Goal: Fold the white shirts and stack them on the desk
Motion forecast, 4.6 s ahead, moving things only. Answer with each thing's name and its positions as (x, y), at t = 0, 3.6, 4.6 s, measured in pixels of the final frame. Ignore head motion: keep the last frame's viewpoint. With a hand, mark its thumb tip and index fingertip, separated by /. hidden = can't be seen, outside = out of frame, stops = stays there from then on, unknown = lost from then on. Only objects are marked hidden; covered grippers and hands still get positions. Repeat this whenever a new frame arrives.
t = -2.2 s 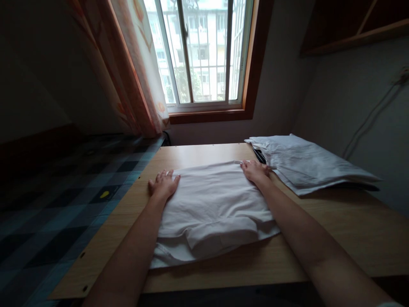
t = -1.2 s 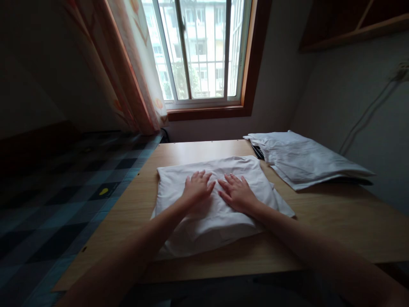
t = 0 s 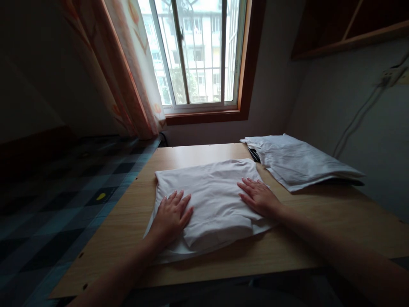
white long-sleeved shirt: (211, 205) (297, 157) (299, 152)
left hand: (190, 209)/(190, 197) (202, 169)/(202, 164) (207, 182)/(203, 175)
right hand: (241, 195)/(238, 185) (315, 172)/(324, 169) unknown

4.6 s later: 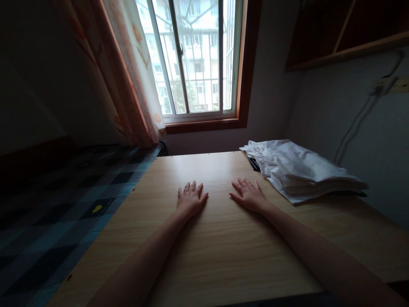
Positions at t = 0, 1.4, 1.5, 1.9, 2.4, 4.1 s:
white long-sleeved shirt: (297, 166) (297, 166) (297, 166) (298, 163) (298, 162) (239, 207)

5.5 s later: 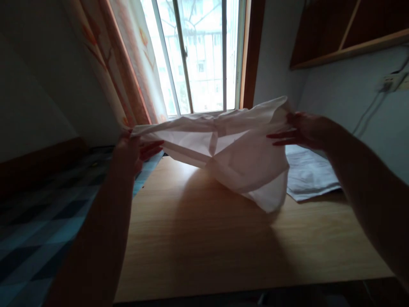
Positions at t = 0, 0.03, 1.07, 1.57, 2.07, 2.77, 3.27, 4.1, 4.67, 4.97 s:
white long-sleeved shirt: (230, 153) (230, 149) (217, 163) (221, 192) (226, 224) stops
left hand: (145, 133)/(140, 129) (142, 126)/(137, 121) unknown
right hand: (282, 115)/(275, 119) (284, 108)/(276, 111) (323, 96)/(320, 100) unknown

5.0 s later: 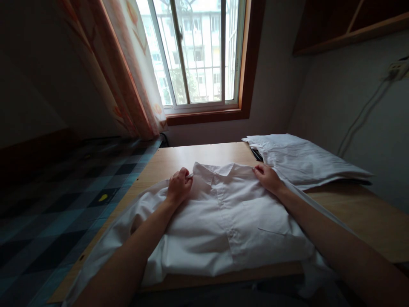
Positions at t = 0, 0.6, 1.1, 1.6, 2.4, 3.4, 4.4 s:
white long-sleeved shirt: (224, 218) (223, 215) (223, 218) (225, 220) (225, 222) (224, 220) (228, 210)
left hand: (189, 178)/(189, 177) (189, 169)/(188, 167) (211, 176)/(217, 167) (211, 177)/(217, 172) (214, 177)/(217, 176) (212, 175)/(212, 177) (221, 188)/(223, 189)
right hand: (253, 169)/(253, 172) (261, 159)/(260, 160) (218, 174)/(214, 170) (219, 174)/(219, 175) (220, 172)/(221, 175) (222, 171)/(223, 174) (232, 158)/(233, 162)

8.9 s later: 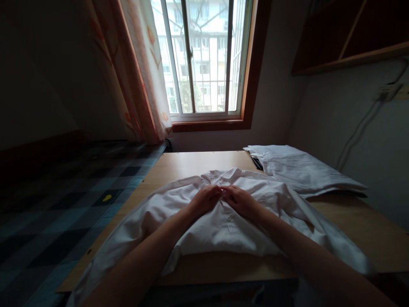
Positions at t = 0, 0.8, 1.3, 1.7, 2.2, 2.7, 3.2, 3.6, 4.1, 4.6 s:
white long-sleeved shirt: (227, 217) (230, 207) (230, 197) (231, 198) (232, 199) (231, 203) stops
left hand: (221, 194)/(222, 196) (210, 182)/(211, 185) (220, 185)/(224, 178) (222, 190)/(228, 188) (223, 190)/(225, 191) (223, 192)/(224, 192) (226, 192)/(226, 192) (223, 193)/(228, 191) (223, 193)/(224, 194) (224, 196)/(224, 199)
right hand: (226, 196)/(217, 189) (245, 175)/(245, 180) (239, 173)/(238, 176) (243, 173)/(244, 176) (244, 176)/(241, 173) (228, 194)/(223, 182) (227, 195)/(224, 188) (230, 194)/(227, 187) (229, 196)/(226, 191) (228, 196)/(226, 198)

